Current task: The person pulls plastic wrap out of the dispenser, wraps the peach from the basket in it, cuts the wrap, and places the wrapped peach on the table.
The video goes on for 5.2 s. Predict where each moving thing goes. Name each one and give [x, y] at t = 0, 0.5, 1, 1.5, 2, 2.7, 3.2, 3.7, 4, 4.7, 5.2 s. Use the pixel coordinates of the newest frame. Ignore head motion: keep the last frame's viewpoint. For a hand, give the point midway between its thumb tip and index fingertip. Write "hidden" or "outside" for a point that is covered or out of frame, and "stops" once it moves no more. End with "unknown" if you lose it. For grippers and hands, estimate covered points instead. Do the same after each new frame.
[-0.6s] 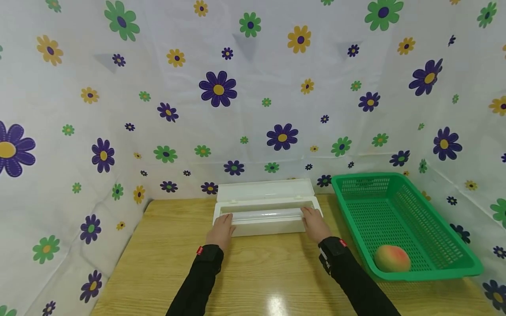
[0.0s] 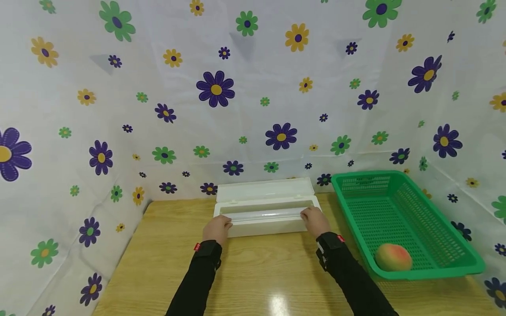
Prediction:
clear plastic wrap sheet: [267, 215] [265, 216] [266, 214] [266, 210] [266, 207] [266, 204] [265, 203] [265, 203] [265, 203] [266, 200] [266, 199]
left hand: [227, 218] [227, 216] [225, 213] [223, 207] [223, 203] [222, 199] [221, 201] [219, 199] [218, 197] [216, 193] [215, 190]
right hand: [289, 211] [288, 208] [290, 206] [290, 202] [290, 197] [292, 194] [292, 193] [295, 194] [297, 192] [298, 189] [300, 187]

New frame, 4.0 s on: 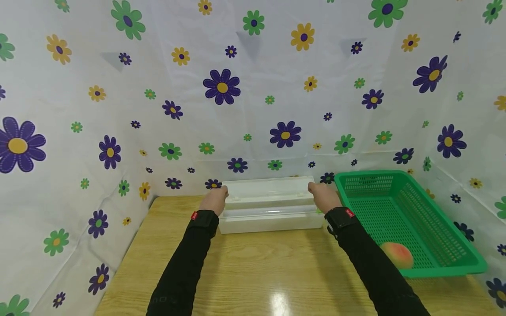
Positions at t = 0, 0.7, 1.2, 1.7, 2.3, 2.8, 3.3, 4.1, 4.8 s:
left hand: [222, 193] [220, 189] [220, 186] [218, 184] [217, 182] [216, 180] [216, 181] [210, 188] [206, 201]
right hand: [300, 190] [301, 187] [303, 185] [304, 183] [307, 181] [307, 180] [307, 182] [311, 190] [316, 201]

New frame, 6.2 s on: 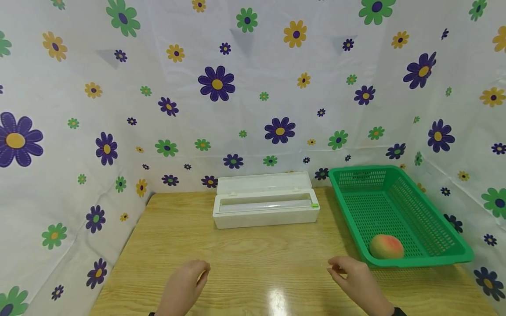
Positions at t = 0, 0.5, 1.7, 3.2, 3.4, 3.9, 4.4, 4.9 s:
clear plastic wrap sheet: [268, 238] [268, 243] [268, 249] [270, 252] stops
left hand: [204, 266] [209, 281] [214, 290] [215, 293] [214, 293] [212, 293] [215, 288] [221, 288]
right hand: [316, 261] [316, 273] [310, 281] [315, 283] [315, 284] [319, 286] [315, 277] [306, 272]

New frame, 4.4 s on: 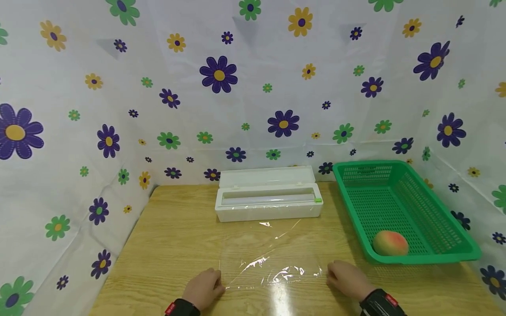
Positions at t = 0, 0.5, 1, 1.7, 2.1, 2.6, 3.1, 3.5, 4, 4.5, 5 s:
left hand: [217, 280] [222, 280] [221, 282] [222, 282] [224, 278] [231, 277] [232, 276] [234, 271] [235, 269] [233, 270] [231, 269]
right hand: [317, 271] [308, 266] [310, 272] [311, 272] [312, 269] [309, 272] [308, 275] [308, 259] [324, 237] [348, 225] [366, 226]

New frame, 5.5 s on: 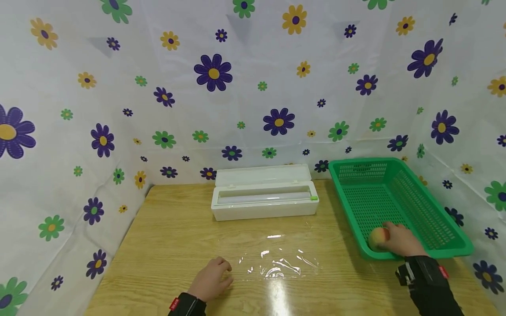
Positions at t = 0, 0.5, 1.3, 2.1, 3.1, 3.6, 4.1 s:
clear plastic wrap sheet: [267, 248] [267, 248] [267, 248] [267, 248] [267, 248] [267, 248] [251, 265]
yellow-red peach: [382, 239] [381, 239] [381, 221] [319, 220] [268, 244] stops
right hand: [365, 230] [364, 233] [363, 216] [306, 217] [258, 239] [259, 236] [287, 264]

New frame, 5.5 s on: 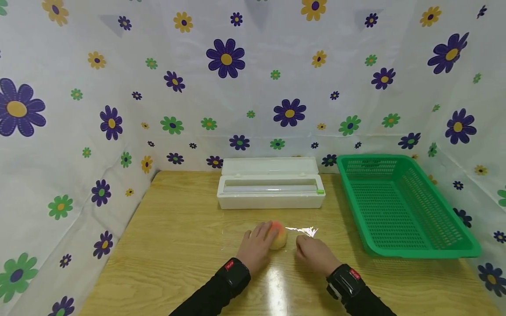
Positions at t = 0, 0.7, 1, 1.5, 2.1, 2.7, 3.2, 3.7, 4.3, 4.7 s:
clear plastic wrap sheet: [285, 233] [284, 228] [283, 225] [279, 217] [277, 214] [274, 210] stops
yellow-red peach: [275, 235] [274, 229] [274, 225] [273, 221] [273, 219] [272, 217] stops
left hand: [264, 235] [266, 222] [265, 218] [264, 213] [262, 218] [262, 214] stops
right hand: [290, 243] [279, 231] [266, 234] [269, 225] [269, 216] [267, 216] [266, 213] stops

